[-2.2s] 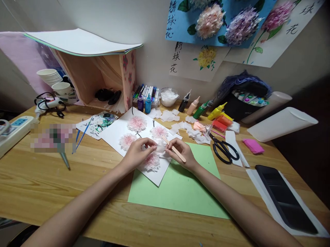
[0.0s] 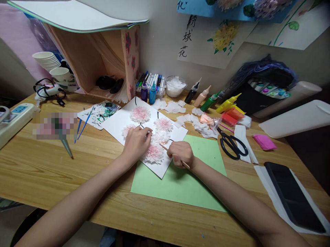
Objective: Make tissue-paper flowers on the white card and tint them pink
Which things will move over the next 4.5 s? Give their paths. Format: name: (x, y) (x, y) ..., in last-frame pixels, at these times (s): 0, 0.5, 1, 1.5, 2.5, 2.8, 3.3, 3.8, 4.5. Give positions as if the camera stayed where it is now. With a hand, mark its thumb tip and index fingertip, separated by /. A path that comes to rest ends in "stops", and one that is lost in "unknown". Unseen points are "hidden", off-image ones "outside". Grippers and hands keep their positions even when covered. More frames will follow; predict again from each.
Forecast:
wooden craft stick: (174, 156) (174, 152) (169, 128) (198, 130) (191, 127) (184, 137) (183, 148) (177, 150) (169, 144)
white tissue square: hidden hidden hidden (182, 119) (182, 121) (166, 138) (160, 140) stops
left hand: (150, 133)/(152, 133) (150, 133)/(152, 133) (151, 133)/(152, 133) (150, 134)/(152, 133) (149, 133)/(152, 133) (161, 139)/(162, 132) (157, 142)/(158, 135) (152, 136)/(155, 132) (147, 134)/(154, 132)
right hand: (172, 155)/(170, 162) (169, 147)/(169, 156) (165, 114)/(164, 133) (194, 119)/(188, 129) (183, 127)/(184, 126) (171, 137)/(175, 137) (190, 142)/(175, 152) (178, 145)/(170, 156) (173, 138)/(169, 153)

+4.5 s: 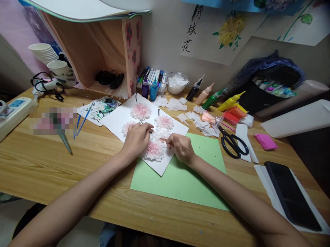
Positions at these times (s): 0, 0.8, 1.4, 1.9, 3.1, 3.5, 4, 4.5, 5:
wooden craft stick: (170, 142) (173, 142) (171, 139) (179, 133) (166, 124) (199, 118) (190, 118) (187, 136) (183, 154)
white tissue square: hidden hidden hidden hidden hidden (182, 116) (184, 115) (169, 140) (163, 141)
left hand: (147, 131)/(154, 129) (147, 131)/(154, 129) (147, 131)/(153, 129) (147, 132)/(154, 130) (148, 132)/(154, 130) (147, 132)/(154, 130) (148, 130)/(154, 128) (165, 140)/(164, 138) (161, 139)/(160, 141)
right hand: (174, 136)/(169, 150) (177, 135)/(173, 151) (170, 128)/(170, 147) (179, 120)/(174, 140) (160, 108)/(163, 128) (194, 114)/(191, 122) (186, 118)/(186, 118) (175, 137)/(180, 135) (182, 151)/(177, 158)

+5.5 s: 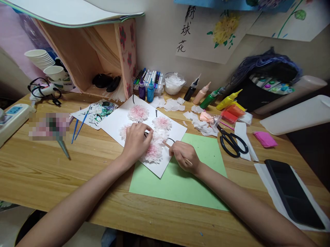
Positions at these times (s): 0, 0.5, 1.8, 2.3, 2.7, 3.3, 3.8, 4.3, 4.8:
wooden craft stick: (177, 153) (171, 132) (169, 157) (171, 128) (190, 131) (211, 118) (194, 108) (170, 105) (190, 115)
bunch of white tissue pieces: (174, 105) (174, 105) (174, 105) (174, 105) (174, 105) (174, 105) (174, 105) (170, 106) (180, 113)
right hand: (174, 149)/(171, 158) (167, 119)/(168, 139) (161, 153)/(165, 159) (168, 114)/(168, 133) (189, 117)/(183, 136) (200, 127)/(201, 124) (187, 114)/(188, 111) (169, 112)/(166, 112) (186, 117)/(186, 120)

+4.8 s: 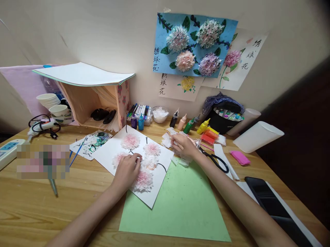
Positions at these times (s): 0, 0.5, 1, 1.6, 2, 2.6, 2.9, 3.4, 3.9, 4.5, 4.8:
wooden craft stick: (175, 141) (175, 140) (182, 144) (178, 163) (180, 160) (183, 158) (176, 159) (171, 174) (170, 174) (168, 177) (164, 175)
white tissue square: hidden hidden (174, 144) (161, 163) (164, 156) (166, 150) (153, 158) (147, 158) (151, 169) stops
left hand: (139, 159)/(142, 159) (139, 159)/(142, 159) (140, 159)/(143, 159) (158, 163)/(156, 165) (160, 155)/(160, 157) (164, 145)/(163, 145) (151, 156)/(149, 157) (143, 153)/(141, 154) (147, 162)/(147, 164) stops
right hand: (173, 144)/(173, 146) (171, 140)/(172, 140) (175, 143)/(178, 144) (166, 164)/(173, 161) (170, 159)/(176, 158) (171, 158)/(178, 155) (172, 157)/(173, 158) (173, 170)/(163, 179) (166, 171)/(160, 176) (170, 176)/(162, 182) (164, 175)/(158, 182)

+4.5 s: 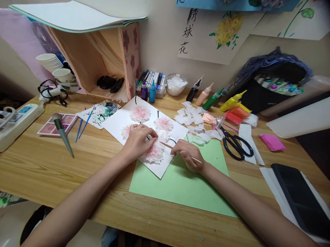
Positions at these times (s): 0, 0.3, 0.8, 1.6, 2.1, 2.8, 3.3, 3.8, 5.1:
wooden craft stick: (180, 152) (176, 151) (170, 141) (170, 137) (199, 142) (186, 141) (192, 155) (184, 150) (193, 148)
white tissue square: hidden hidden hidden hidden (183, 135) (170, 143) (166, 143) (162, 140) (163, 140)
left hand: (156, 138)/(157, 139) (156, 137)/(156, 138) (150, 130)/(153, 132) (150, 130)/(153, 132) (150, 130)/(153, 131) (168, 143)/(166, 140) (167, 139)/(165, 141) (155, 130)/(156, 131) (150, 130)/(152, 129)
right hand: (184, 152)/(172, 157) (176, 150)/(168, 156) (167, 133)/(166, 148) (167, 125)/(167, 144) (184, 140)/(189, 136) (174, 143)/(180, 141) (194, 152)/(184, 161) (184, 147)/(177, 156) (192, 137)/(185, 152)

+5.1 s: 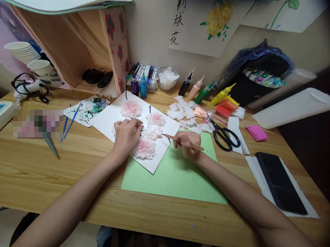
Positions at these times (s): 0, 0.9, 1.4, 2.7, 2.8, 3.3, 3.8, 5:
wooden craft stick: (183, 142) (174, 138) (186, 139) (177, 140) (177, 141) (177, 139) (174, 139) (170, 138)
white tissue square: hidden (161, 142) (160, 138) (156, 136) (156, 137) (156, 137) (155, 137) hidden
right hand: (183, 131)/(177, 147) (167, 142)/(170, 141) (185, 135)/(178, 143) (178, 132)/(175, 149) (176, 133)/(174, 148) (176, 128)/(174, 146) (175, 128)/(173, 145) (164, 141)/(166, 141)

